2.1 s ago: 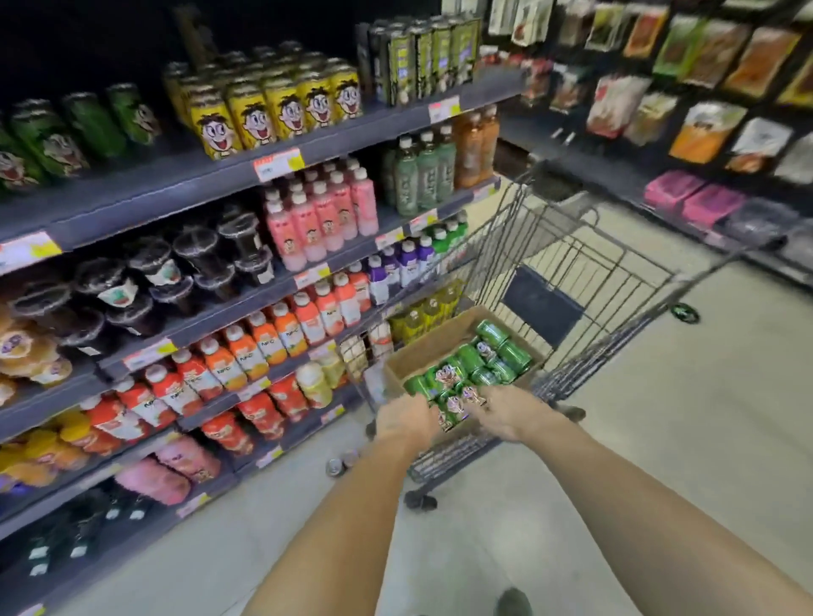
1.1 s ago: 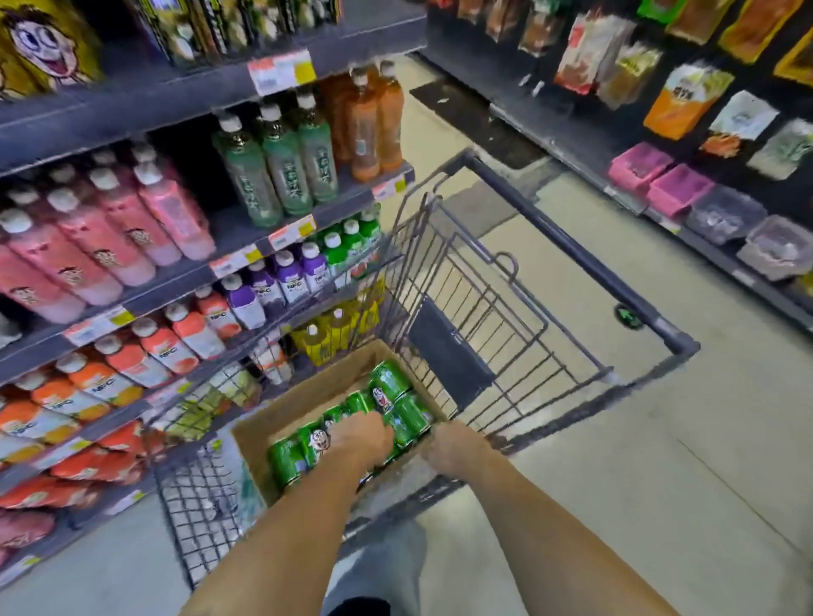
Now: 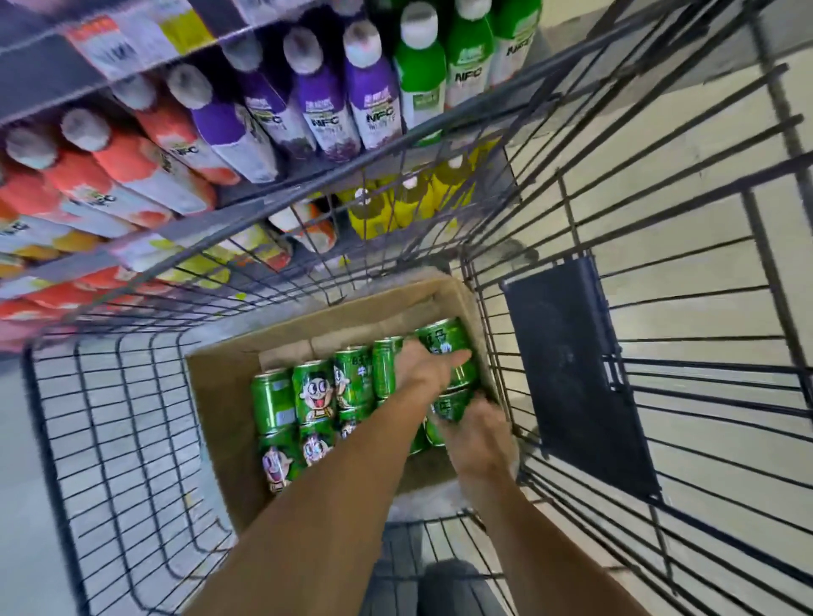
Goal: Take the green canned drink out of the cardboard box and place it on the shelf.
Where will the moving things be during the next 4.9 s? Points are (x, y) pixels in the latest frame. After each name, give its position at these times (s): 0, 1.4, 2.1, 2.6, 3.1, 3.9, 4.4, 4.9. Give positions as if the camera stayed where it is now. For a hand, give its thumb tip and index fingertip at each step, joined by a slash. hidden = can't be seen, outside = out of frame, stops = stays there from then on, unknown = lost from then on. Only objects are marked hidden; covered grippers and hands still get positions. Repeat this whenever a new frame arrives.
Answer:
green drink can: (448, 349) outside hidden hidden hidden hidden hidden hidden
green drink can: (453, 410) outside outside hidden hidden hidden hidden hidden
left hand: (470, 351)/(421, 343) outside unknown
right hand: (433, 410)/(468, 403) outside outside unknown

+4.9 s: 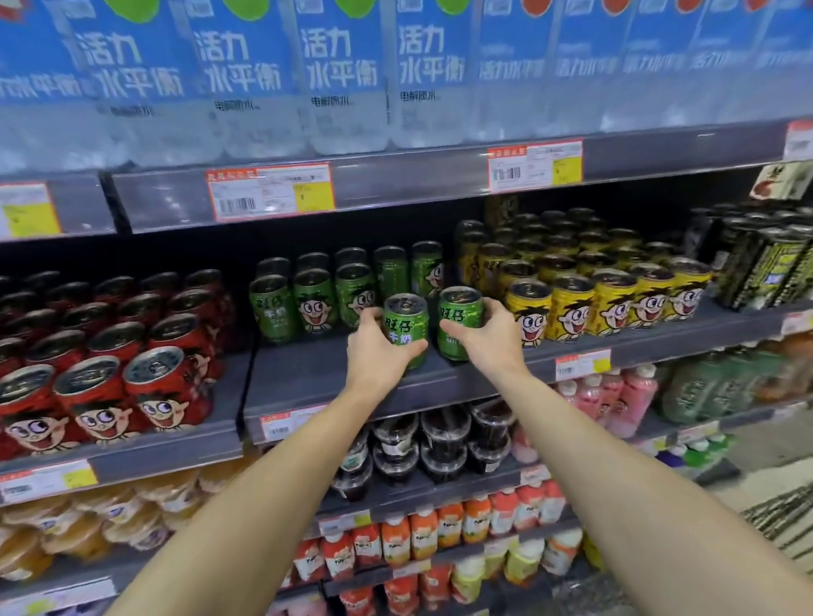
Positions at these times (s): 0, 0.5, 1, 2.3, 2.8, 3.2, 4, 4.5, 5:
green drink can: (405, 329) (404, 321) (404, 310) (399, 279) (396, 288) stops
green drink can: (460, 323) (457, 318) (458, 320) (455, 318) (455, 318) (454, 318) (436, 284) stops
left hand: (428, 340)/(384, 311) (421, 345)/(386, 313) (409, 325)/(387, 326) (398, 301)/(387, 293) (405, 327)/(383, 334) (393, 345)/(377, 365) stops
right hand: (440, 320)/(466, 304) (437, 323)/(469, 298) (439, 333)/(471, 301) (436, 329)/(470, 298) (436, 331)/(471, 298) (436, 331)/(471, 300) (425, 294)/(451, 276) (424, 295)/(446, 273) (411, 336)/(416, 342)

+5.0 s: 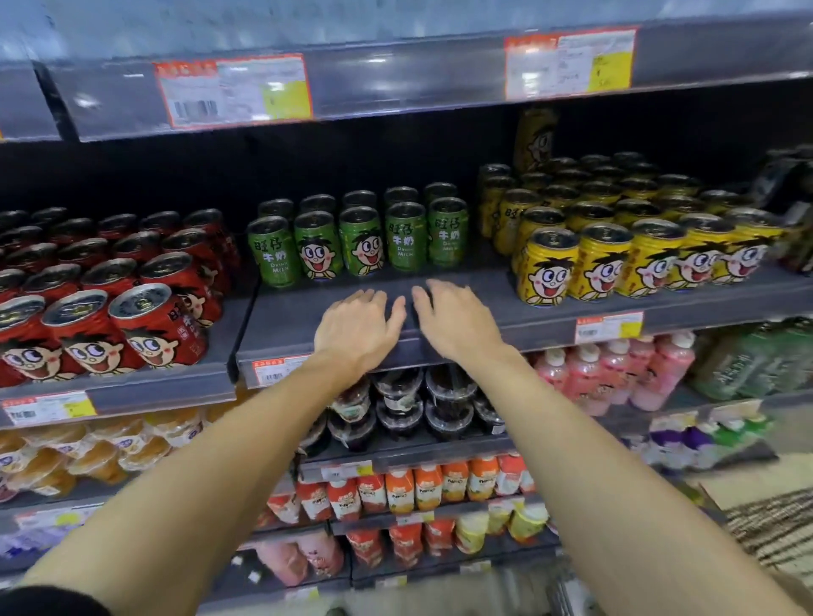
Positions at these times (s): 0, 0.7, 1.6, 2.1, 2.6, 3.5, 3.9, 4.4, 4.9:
left hand: (397, 302)/(379, 318) (382, 446)/(353, 451) outside outside outside outside outside outside outside
right hand: (419, 288)/(426, 296) (422, 459)/(445, 438) outside outside outside outside outside outside outside

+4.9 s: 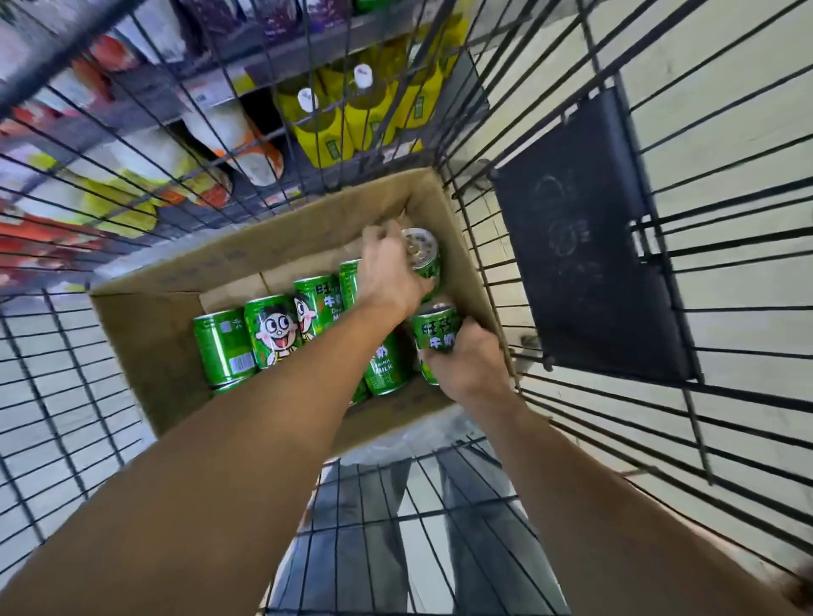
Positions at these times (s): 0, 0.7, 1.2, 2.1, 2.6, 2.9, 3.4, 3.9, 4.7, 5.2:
green drink can: (419, 258) (300, 397) hidden hidden hidden hidden hidden hidden hidden hidden
green drink can: (437, 338) (453, 378) hidden hidden hidden hidden hidden hidden hidden hidden
left hand: (441, 281)/(402, 234) (341, 465)/(282, 373) unknown
right hand: (422, 346)/(452, 334) (408, 435)/(481, 358) unknown

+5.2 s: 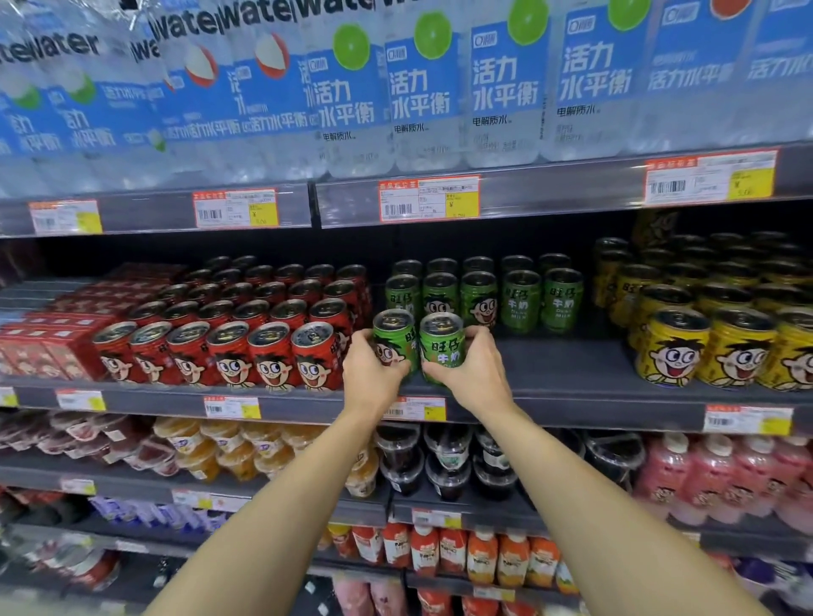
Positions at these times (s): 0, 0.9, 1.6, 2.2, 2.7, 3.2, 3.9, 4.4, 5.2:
green drink can: (395, 340) (397, 314) stops
green drink can: (442, 345) (443, 345) (441, 346) (443, 343) (439, 318) stops
left hand: (410, 361)/(378, 334) (414, 331)/(376, 313) (407, 351)/(378, 330) (404, 370)/(403, 357) (402, 373)/(400, 369) (403, 371)/(401, 363) (403, 379)/(399, 379) (408, 486)/(393, 466) outside
right hand: (423, 363)/(462, 332) (423, 363)/(461, 333) (424, 365)/(458, 337) (424, 359)/(454, 340) (424, 332)/(458, 315) (425, 325)/(449, 316) (427, 381)/(457, 372) (433, 480)/(456, 448) outside

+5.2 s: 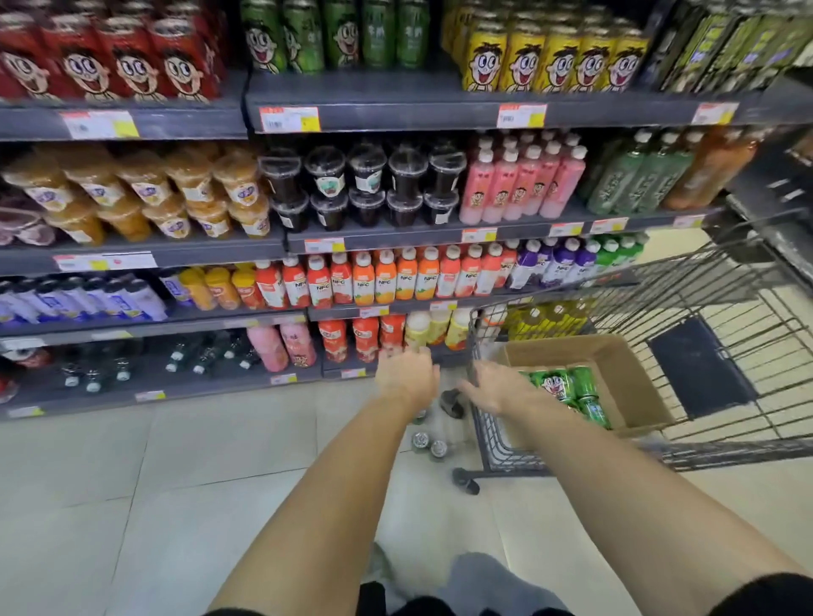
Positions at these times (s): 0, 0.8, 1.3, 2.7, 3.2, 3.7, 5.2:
green drink can: hidden hidden (677, 399) hidden (570, 386) (592, 365) (413, 268)
green drink can: (582, 381) (582, 381) (582, 381) (582, 381) (587, 385) (611, 370) (480, 246)
left hand: (434, 363)/(419, 355) (688, 448)/(651, 439) (724, 429)/(688, 428) (576, 386)/(554, 370) (574, 392)/(550, 379) (603, 381)/(570, 363) (444, 269)/(395, 238)
right hand: (457, 379)/(477, 369) (707, 476)/(714, 473) (746, 455)/(748, 463) (585, 383)/(587, 394) (579, 382)/(587, 391) (607, 374)/(614, 374) (472, 255)/(487, 217)

